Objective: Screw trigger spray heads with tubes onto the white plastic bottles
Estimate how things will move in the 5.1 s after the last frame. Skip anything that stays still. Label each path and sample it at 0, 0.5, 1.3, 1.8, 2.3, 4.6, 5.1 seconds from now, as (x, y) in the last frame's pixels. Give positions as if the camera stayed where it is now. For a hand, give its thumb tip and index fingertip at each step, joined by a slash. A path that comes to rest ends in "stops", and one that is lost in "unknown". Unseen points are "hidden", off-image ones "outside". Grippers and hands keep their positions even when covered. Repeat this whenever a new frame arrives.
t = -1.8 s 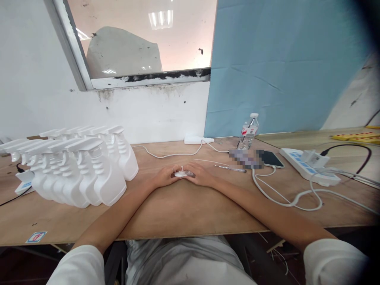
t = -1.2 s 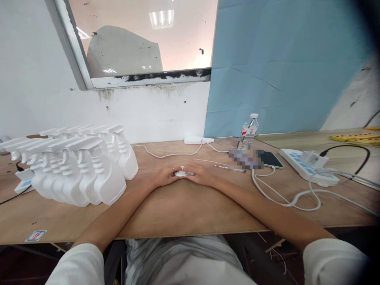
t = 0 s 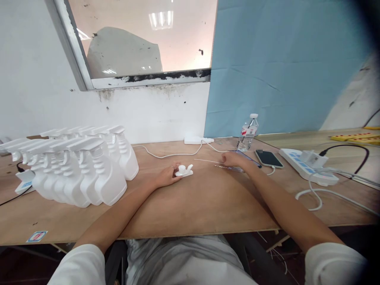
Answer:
white trigger spray head: (185, 172) (186, 173) (186, 174) (184, 175) (184, 175) (182, 165) (170, 156)
thin translucent dip tube: (212, 162) (206, 155) (190, 138) (185, 143) (184, 143) (172, 150) (173, 143)
white plastic bottle: (197, 140) (197, 140) (197, 140) (197, 140) (197, 140) (181, 148) (191, 153)
right hand: (227, 164)/(224, 164) (209, 151)/(207, 151) (182, 147)/(190, 156) (179, 153)/(187, 160) (177, 153)/(186, 160) (181, 139)/(186, 135) (183, 141)/(186, 143)

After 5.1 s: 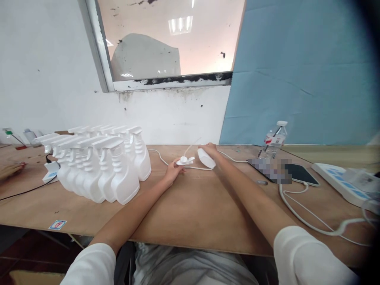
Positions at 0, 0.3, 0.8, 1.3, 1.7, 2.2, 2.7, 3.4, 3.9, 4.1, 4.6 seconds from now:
white trigger spray head: (185, 161) (179, 161) (171, 157) (168, 157) (168, 157) (168, 157) (177, 156) (204, 128) (198, 141) (196, 137) (194, 136)
thin translucent dip tube: (189, 147) (199, 183) (191, 162) (192, 161) (192, 161) (192, 161) (193, 164) hidden hidden hidden hidden
white plastic bottle: (206, 158) (227, 163) (249, 198) (259, 200) (259, 200) (260, 200) (246, 201) (196, 167) (195, 176) stops
left hand: (185, 166)/(184, 159) (178, 165)/(177, 158) (171, 160)/(169, 157) (166, 160)/(164, 155) (167, 160)/(164, 155) (167, 160)/(165, 155) (175, 158)/(175, 154) (199, 128)/(204, 129) (195, 130)/(203, 134) (200, 131)/(201, 136) (192, 132)/(196, 130)
right hand: (198, 146)/(201, 148) (219, 151)/(211, 156) (223, 175)/(213, 176) (232, 176)/(221, 178) (231, 175)/(223, 179) (228, 174)/(222, 179) (221, 178)/(212, 174) (190, 153)/(194, 143) (195, 154)/(188, 144) (200, 145)/(190, 145) (198, 143)/(191, 142)

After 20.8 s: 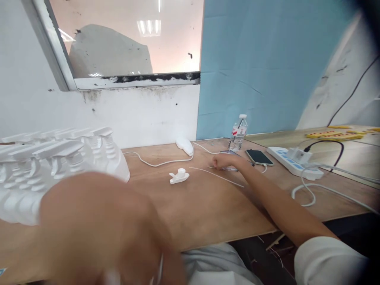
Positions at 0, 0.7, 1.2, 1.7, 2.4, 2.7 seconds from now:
slim metal hand tool: (226, 168) (206, 149) (204, 157) (194, 166) (198, 163) (200, 158)
left hand: (173, 240)/(183, 203) (186, 177)/(185, 177) (185, 178)/(189, 166) (181, 175)/(184, 169) (184, 180)/(188, 175) (185, 178)/(186, 172)
right hand: (218, 169)/(217, 168) (195, 153)/(191, 154) (193, 163)/(193, 165) (186, 169)/(188, 171) (187, 169)/(194, 172) (187, 164)/(191, 168)

